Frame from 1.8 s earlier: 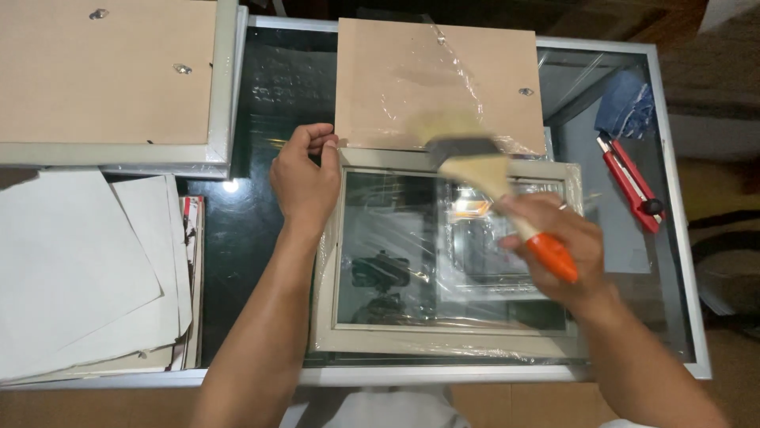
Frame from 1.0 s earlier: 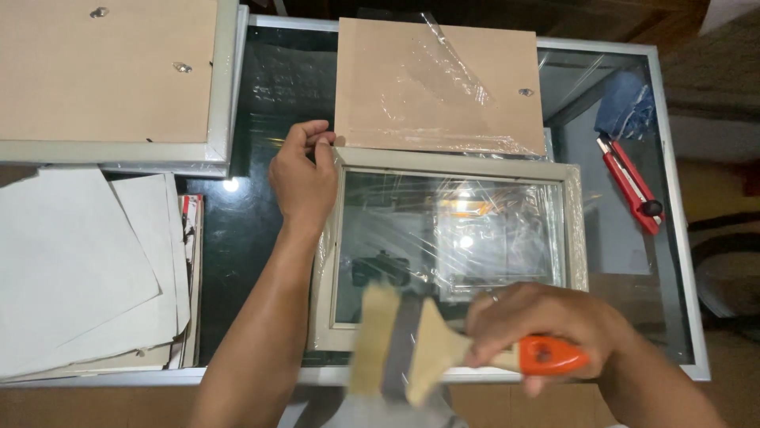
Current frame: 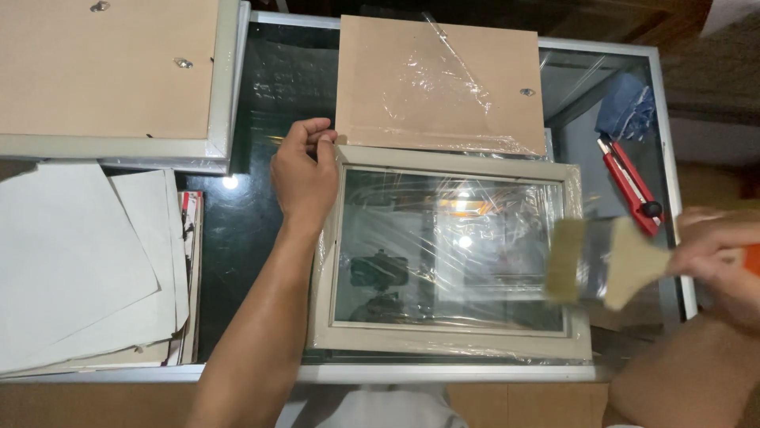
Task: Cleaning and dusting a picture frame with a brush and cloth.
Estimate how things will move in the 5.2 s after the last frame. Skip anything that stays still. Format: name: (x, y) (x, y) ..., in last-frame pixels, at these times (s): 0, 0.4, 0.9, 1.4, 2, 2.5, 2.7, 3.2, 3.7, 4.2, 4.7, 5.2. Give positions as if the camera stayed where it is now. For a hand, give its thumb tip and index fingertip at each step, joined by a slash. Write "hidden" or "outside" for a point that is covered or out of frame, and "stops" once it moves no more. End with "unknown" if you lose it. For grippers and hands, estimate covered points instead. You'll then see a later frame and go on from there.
wide paintbrush with orange-tipped wooden handle: (653, 262) (434, 266) (670, 209) (476, 231) (525, 193) (658, 168) (582, 280) (579, 265) (527, 189) (494, 215) (457, 237) (419, 216)
left hand: (323, 142)/(327, 126) (325, 142)/(328, 127) (325, 143)/(329, 128) (326, 143)/(330, 128) (327, 144)/(330, 129) (332, 145)/(331, 131) (337, 146)/(335, 130) (524, 269)/(536, 196) (520, 214)/(524, 193) (492, 227)/(486, 212) (444, 247)/(441, 230) (407, 239)/(396, 223)
right hand: (677, 274)/(676, 278) (471, 310)/(456, 264) (718, 208)/(705, 211) (510, 261)/(498, 232) (561, 229)/(563, 198) (715, 191)/(704, 177) (631, 257)/(610, 254) (621, 258)/(610, 248) (590, 159)/(586, 139) (538, 183)/(539, 163) stops

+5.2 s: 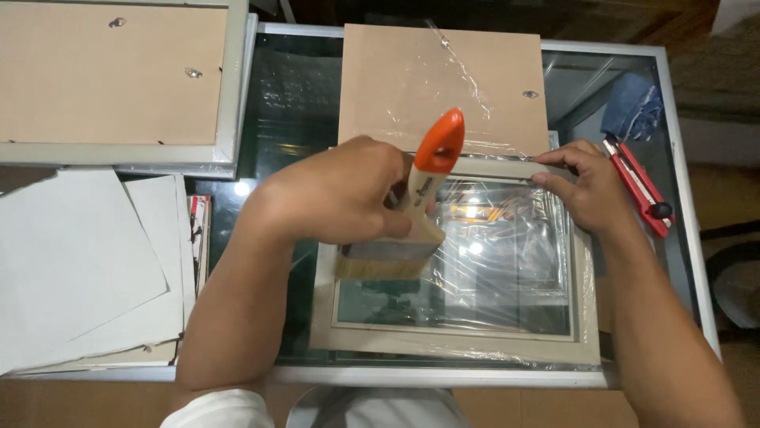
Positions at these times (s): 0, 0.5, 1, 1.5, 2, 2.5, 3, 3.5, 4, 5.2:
wide paintbrush with orange-tipped wooden handle: (412, 212) (387, 108) (382, 106) (417, 123) (453, 154) (486, 218) (519, 213) (555, 250) (581, 245) (567, 148)
left hand: (400, 234)/(390, 219) (398, 135)/(402, 112) (388, 133)/(386, 108) (419, 149)/(420, 132) (448, 171)/(437, 159) (478, 227)/(474, 218) (520, 221)/(505, 211) (556, 259)/(542, 246) (575, 249)/(563, 236) (578, 174)/(560, 159)
right hand: (538, 181)/(538, 163) (536, 181)/(535, 163) (535, 177)/(535, 160) (533, 177)/(534, 160) (534, 178)/(535, 161) (535, 178)/(536, 162) (557, 156)/(535, 162) (629, 141)/(557, 144) (653, 142)/(560, 128) (571, 162)/(563, 146)

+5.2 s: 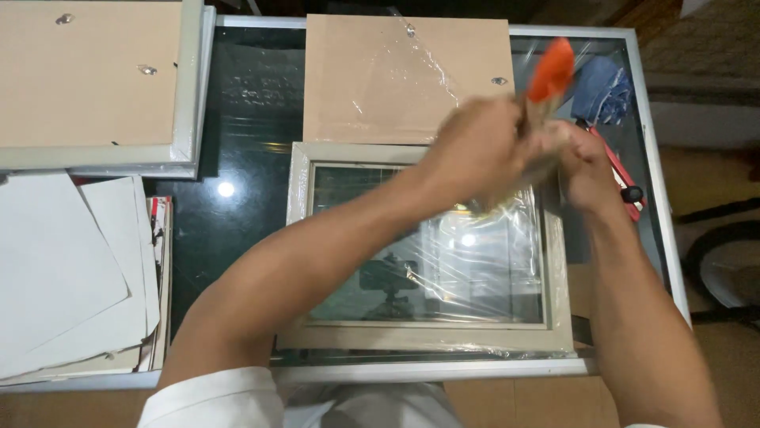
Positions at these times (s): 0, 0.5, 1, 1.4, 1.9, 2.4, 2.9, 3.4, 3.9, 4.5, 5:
wide paintbrush with orange-tipped wooden handle: (528, 137) (504, 204) (444, 205) (436, 299) (404, 272) (387, 264) (346, 202) (277, 49) (312, 61) (402, 167) (414, 149)
left hand: (539, 162)/(523, 148) (513, 212)/(495, 206) (440, 218)/(432, 210) (439, 288)/(444, 280) (403, 270)/(406, 263) (381, 259)/(397, 246) (348, 212)/(354, 195) (295, 71)/(286, 46) (327, 87)/(326, 60) (407, 191)/(407, 173) (415, 168)/(418, 155)
right hand: (543, 151)/(534, 136) (520, 171)/(514, 151) stops

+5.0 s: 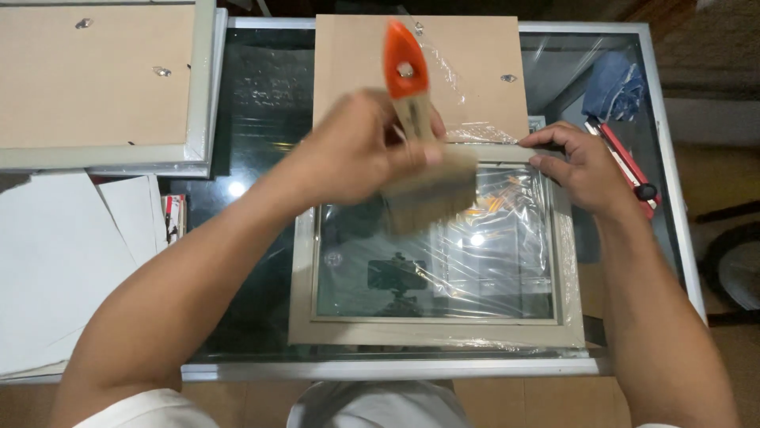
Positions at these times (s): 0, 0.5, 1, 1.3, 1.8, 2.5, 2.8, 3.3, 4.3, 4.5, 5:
wide paintbrush with orange-tipped wooden handle: (422, 143) (442, 142) (454, 110) (475, 215) (538, 281) (532, 125) (545, 141) (320, 143) (292, 181) (175, 145) (519, 196)
left hand: (423, 162)/(426, 149) (439, 165)/(435, 153) (454, 133)/(460, 108) (476, 224)/(465, 217) (540, 272)/(538, 264) (538, 135)/(535, 123) (549, 138)/(551, 123) (325, 148)/(324, 134) (310, 182)/(305, 179) (219, 146)/(207, 138) (519, 205)/(523, 188)
right hand: (534, 164)/(523, 147) (532, 164)/(522, 147) (533, 164)/(522, 147) (535, 162)/(524, 147) (542, 151)/(526, 146) (635, 127)/(550, 102) (641, 121)/(573, 83) (625, 121)/(564, 88) (638, 125)/(571, 87) (628, 125)/(565, 91) (636, 122)/(572, 86)

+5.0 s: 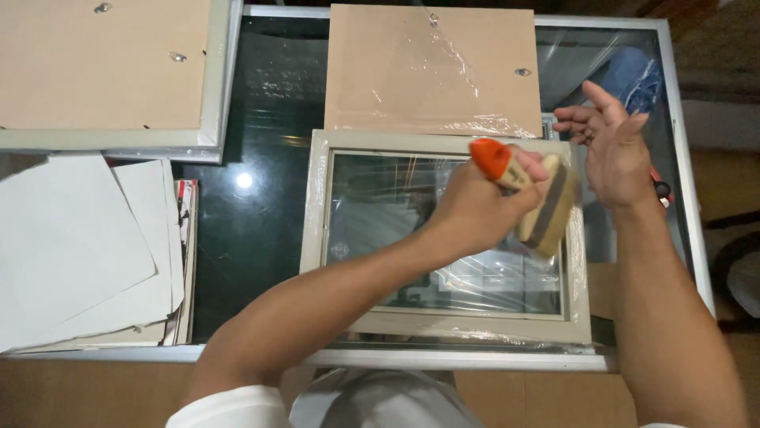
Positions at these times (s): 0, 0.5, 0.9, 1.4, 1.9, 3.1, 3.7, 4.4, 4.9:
wide paintbrush with orange-tipped wooden handle: (528, 190) (219, 189) (534, 221) (274, 233) (375, 279) (226, 174) (374, 171) (520, 154) (225, 160)
left hand: (527, 199)/(533, 182) (256, 189)/(249, 183) (535, 231)/(534, 221) (301, 237)/(295, 229) (384, 283)/(380, 273) (256, 175)/(250, 167) (379, 174)/(383, 158) (519, 162)/(524, 147) (232, 157)/(226, 126)
right hand: (649, 119)/(585, 83) (639, 121)/(579, 89) (644, 124)/(579, 94) (630, 122)/(579, 92) (636, 123)/(580, 93) (643, 122)/(578, 90) (664, 121)/(588, 89) (671, 121)/(589, 87) (570, 127)/(570, 91)

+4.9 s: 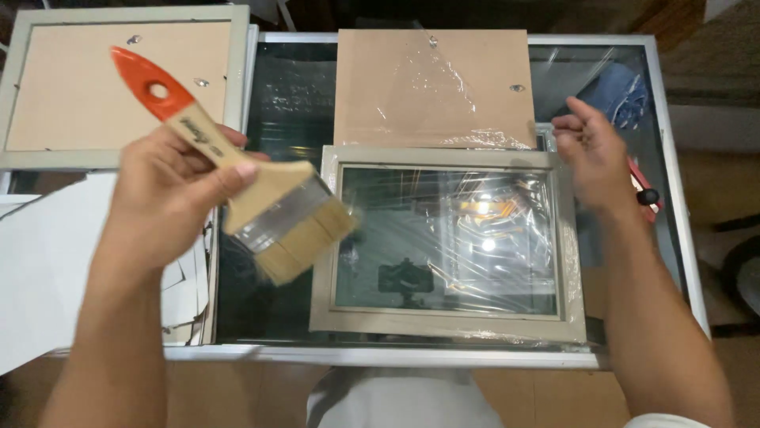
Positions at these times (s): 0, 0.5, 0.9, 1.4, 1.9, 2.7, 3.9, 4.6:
wide paintbrush with orange-tipped wooden handle: (243, 175) (385, 116) (386, 301) (388, 339) (429, 333) (504, 196) (672, 309) (622, 292)
left hand: (250, 171)/(245, 144) (275, 83)/(295, 88) (335, 138)/(333, 140) (342, 151)/(334, 150) (342, 150)/(334, 151) (343, 147)/(334, 149) (347, 146)/(334, 153) (343, 143)/(330, 157)
right hand: (563, 137)/(564, 102) (381, 149)/(376, 131) (391, 310)/(369, 300) (415, 341)/(365, 314) (440, 333)/(401, 306) (488, 215)/(475, 199) (655, 330)/(629, 282) (603, 300)/(595, 269)

